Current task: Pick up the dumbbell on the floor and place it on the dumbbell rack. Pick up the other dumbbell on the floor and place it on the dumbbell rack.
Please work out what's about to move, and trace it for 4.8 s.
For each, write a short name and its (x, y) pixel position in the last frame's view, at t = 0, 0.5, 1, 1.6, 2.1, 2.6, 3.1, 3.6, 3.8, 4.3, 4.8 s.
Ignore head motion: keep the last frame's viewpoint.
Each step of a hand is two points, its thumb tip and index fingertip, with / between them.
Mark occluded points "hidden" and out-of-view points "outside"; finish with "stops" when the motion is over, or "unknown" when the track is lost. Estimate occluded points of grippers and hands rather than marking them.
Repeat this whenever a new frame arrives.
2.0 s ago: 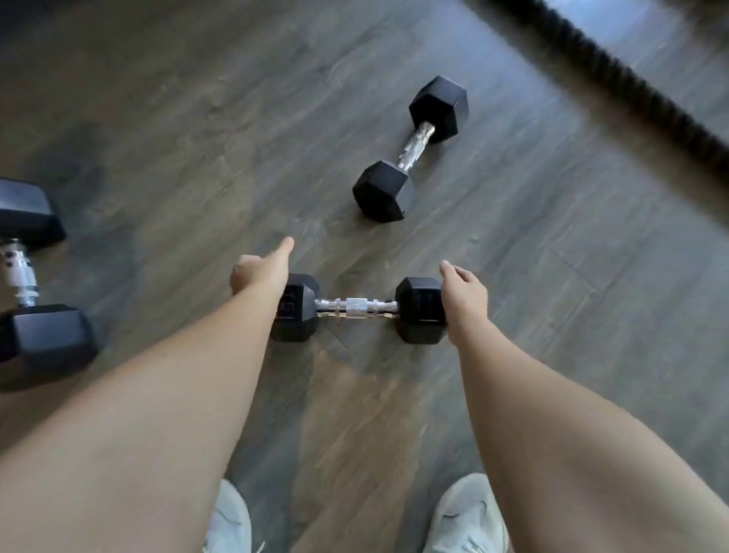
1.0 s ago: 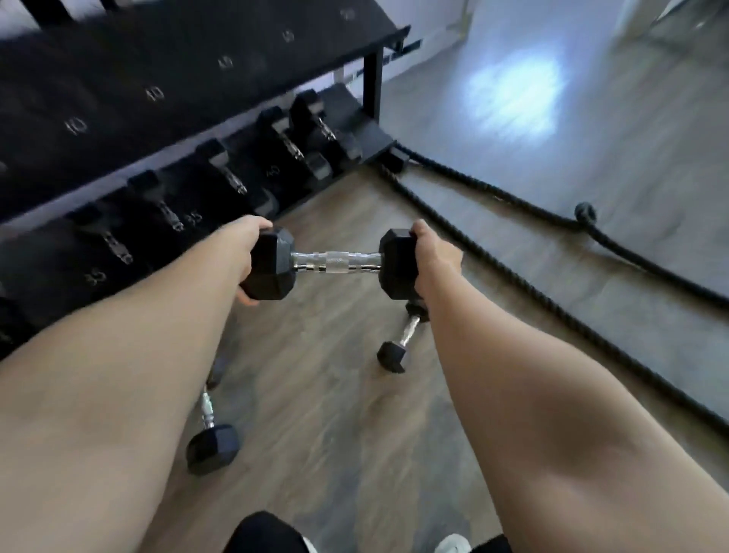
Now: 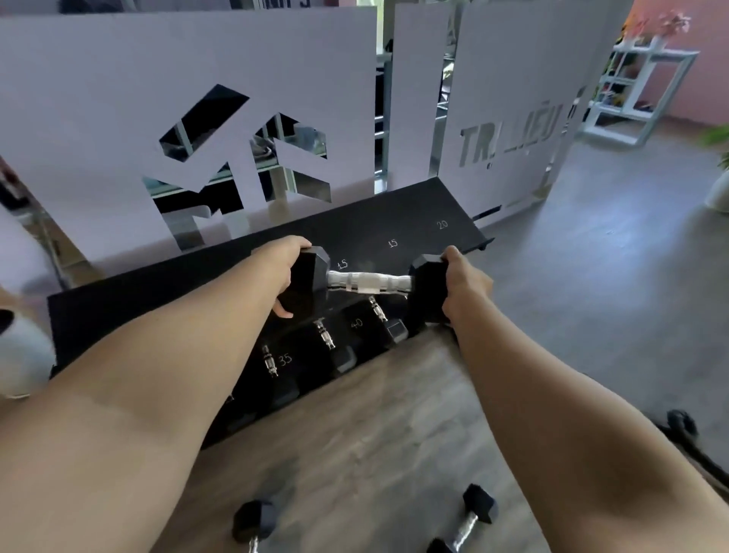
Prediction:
small black hex dumbbell: (368, 282) (339, 240) (339, 224) (336, 250) (342, 263) stops
left hand: (321, 249)/(304, 267) (304, 211)/(293, 226) (319, 197)/(307, 205) (330, 214)/(314, 214) (332, 226)/(323, 228) (329, 211)/(323, 220) (338, 147)/(333, 150) (408, 132)/(406, 115) (466, 178)/(465, 156) (606, 340)/(613, 314) (617, 415)/(612, 414)
right hand: (440, 248)/(446, 270) (389, 214)/(398, 233) (379, 214)/(380, 227) (365, 253)/(361, 262) (372, 265)/(368, 268) (372, 224)/(365, 222) (376, 156)/(382, 156) (451, 150)/(476, 125) (511, 201)/(550, 173) (668, 406)/outside (641, 547)/outside

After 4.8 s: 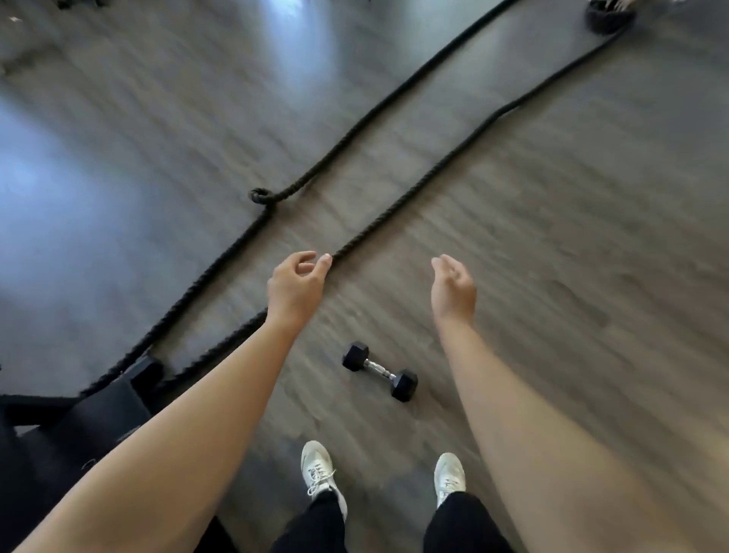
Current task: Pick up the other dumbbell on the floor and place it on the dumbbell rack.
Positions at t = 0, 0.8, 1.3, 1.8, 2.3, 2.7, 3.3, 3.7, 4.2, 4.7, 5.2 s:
small black hex dumbbell: (380, 371) (380, 371) (379, 369) (370, 355) (302, 296) (129, 264) outside outside outside outside outside
left hand: (327, 254)/(319, 256) (361, 335)/(351, 334) (368, 345)/(354, 347) (352, 330)/(341, 332) (244, 263)/(228, 280) outside/(20, 269) outside outside outside outside outside
right hand: (433, 262)/(435, 258) (415, 372)/(411, 375) (410, 371)/(410, 379) (407, 350)/(408, 358) (355, 260)/(361, 272) (187, 192)/(216, 211) outside outside outside outside outside

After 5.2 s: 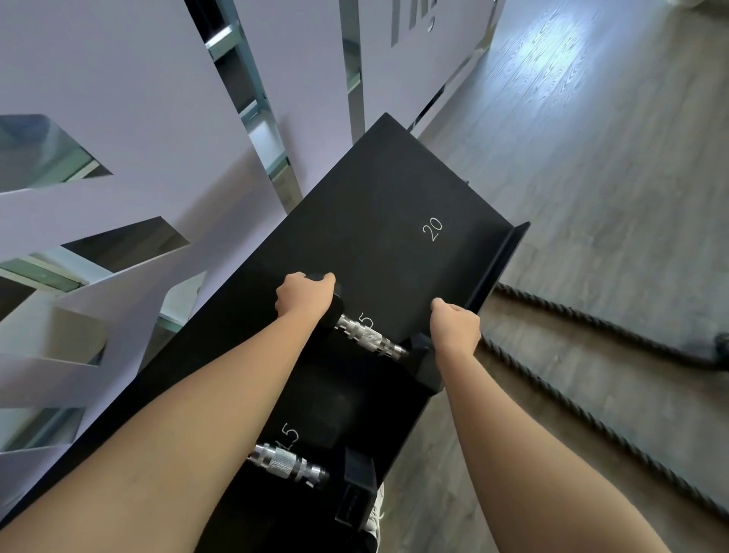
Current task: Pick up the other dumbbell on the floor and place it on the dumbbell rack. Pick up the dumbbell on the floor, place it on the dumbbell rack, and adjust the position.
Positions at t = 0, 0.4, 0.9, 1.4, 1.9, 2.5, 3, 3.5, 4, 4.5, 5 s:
left hand: (328, 274)/(302, 277) (337, 255)/(318, 247) (398, 292)/(324, 250) unknown
right hand: (438, 310)/(428, 324) (456, 265)/(447, 266) (524, 213)/(511, 164) unknown

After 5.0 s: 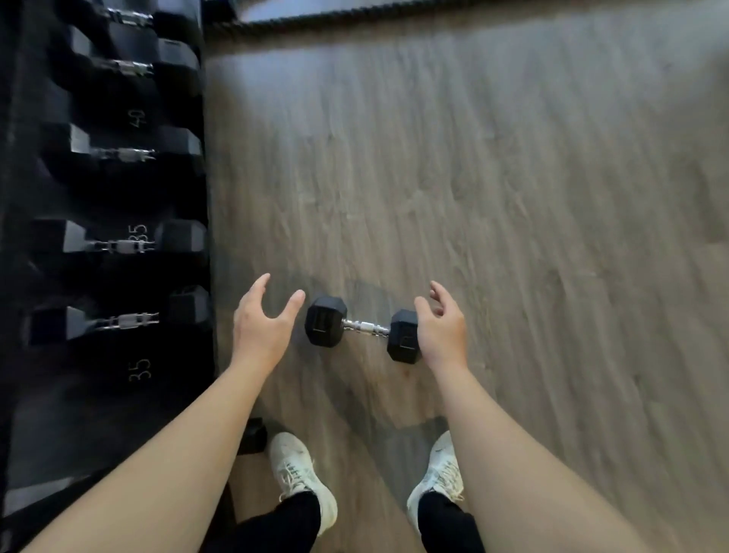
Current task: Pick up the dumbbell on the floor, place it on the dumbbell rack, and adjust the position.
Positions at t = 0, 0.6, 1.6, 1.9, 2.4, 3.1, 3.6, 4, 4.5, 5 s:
large black hex dumbbell: (364, 327) (364, 329) (364, 330) (363, 333) (302, 358) (157, 395) (135, 401) (132, 405) (120, 406) (114, 420)
left hand: (298, 292)/(265, 274) (322, 301)/(313, 299) (325, 304)/(326, 309) (321, 308)/(322, 312) (249, 340)/(250, 348) (72, 401)/(80, 418) (50, 409)/(62, 416) (51, 413)/(55, 425) (29, 406)/(45, 416) (21, 418)/(13, 417)
right hand: (418, 301)/(428, 284) (411, 319)/(418, 314) (406, 319)/(405, 322) (405, 322)/(406, 325) (348, 331)/(351, 334) (199, 346)/(208, 351) (174, 347)/(199, 339) (191, 361)/(169, 355) (183, 364)/(165, 358) (167, 392)/(159, 380)

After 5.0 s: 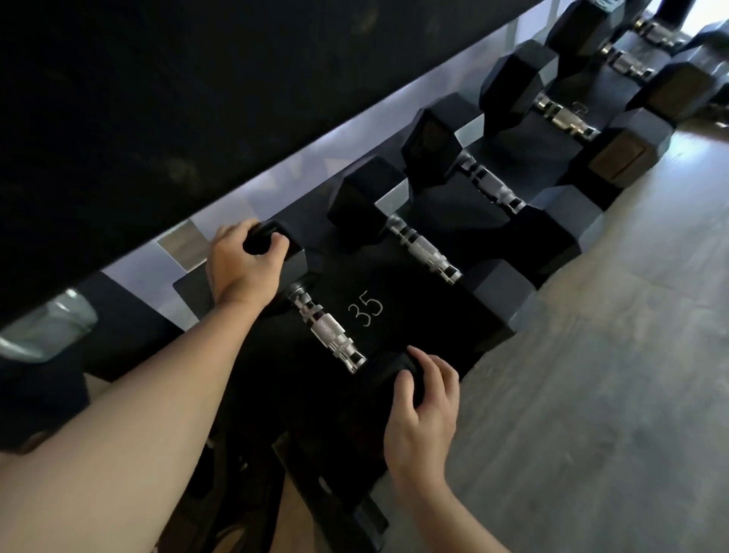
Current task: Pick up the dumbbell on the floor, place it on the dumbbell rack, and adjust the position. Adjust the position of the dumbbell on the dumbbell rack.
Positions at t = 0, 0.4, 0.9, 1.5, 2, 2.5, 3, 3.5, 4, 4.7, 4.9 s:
large black hex dumbbell: (327, 331) (327, 331) (329, 336) (330, 336) (343, 342) (343, 342) (343, 342) (343, 342) (343, 342) hidden hidden
left hand: (274, 231)/(266, 228) (284, 210)/(267, 248) (285, 216)/(269, 244) (280, 215)/(270, 245) (421, 210)/(386, 206) outside unknown
right hand: (402, 370)/(402, 343) (373, 331)/(367, 335) (379, 345)/(371, 345) (381, 344)/(377, 349) (541, 277)/(537, 292) outside unknown

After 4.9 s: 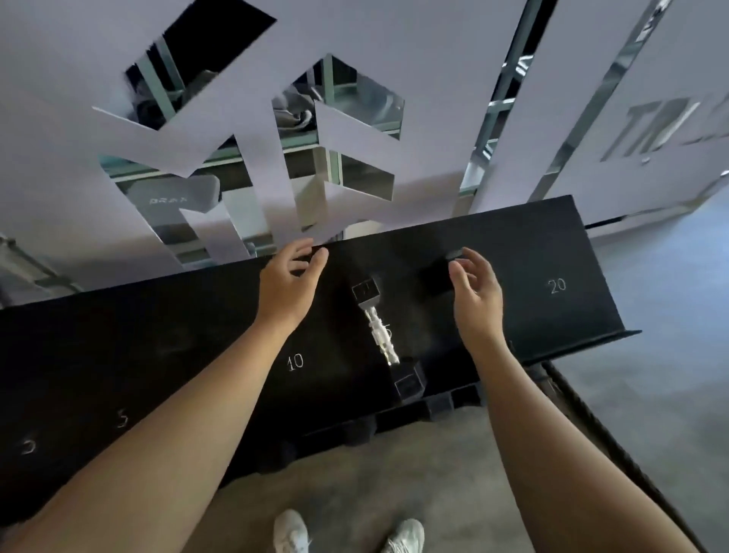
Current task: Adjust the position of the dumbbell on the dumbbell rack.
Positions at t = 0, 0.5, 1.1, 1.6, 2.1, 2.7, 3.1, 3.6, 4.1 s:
small black hex dumbbell: (382, 335) (382, 335) (384, 335) (388, 334) (391, 332) (408, 339) stops
small black hex dumbbell: (465, 299) (465, 299) (465, 299) (465, 299) (465, 299) (465, 299) (472, 313) stops
left hand: (326, 251)/(318, 244) (380, 277)/(364, 268) (383, 276)/(373, 269) (393, 276)/(382, 268) (395, 278)/(382, 268) (472, 245)/(458, 238) (475, 254)/(463, 248) (489, 252)/(477, 247) (486, 252)/(473, 246)
right hand: (450, 267)/(455, 253) (421, 331)/(420, 328) (409, 356)/(403, 356) (412, 358)/(406, 355) (416, 355)/(409, 351) (508, 310)/(501, 311) (503, 324)/(495, 336) (507, 334)/(498, 343) (507, 332)/(498, 342)

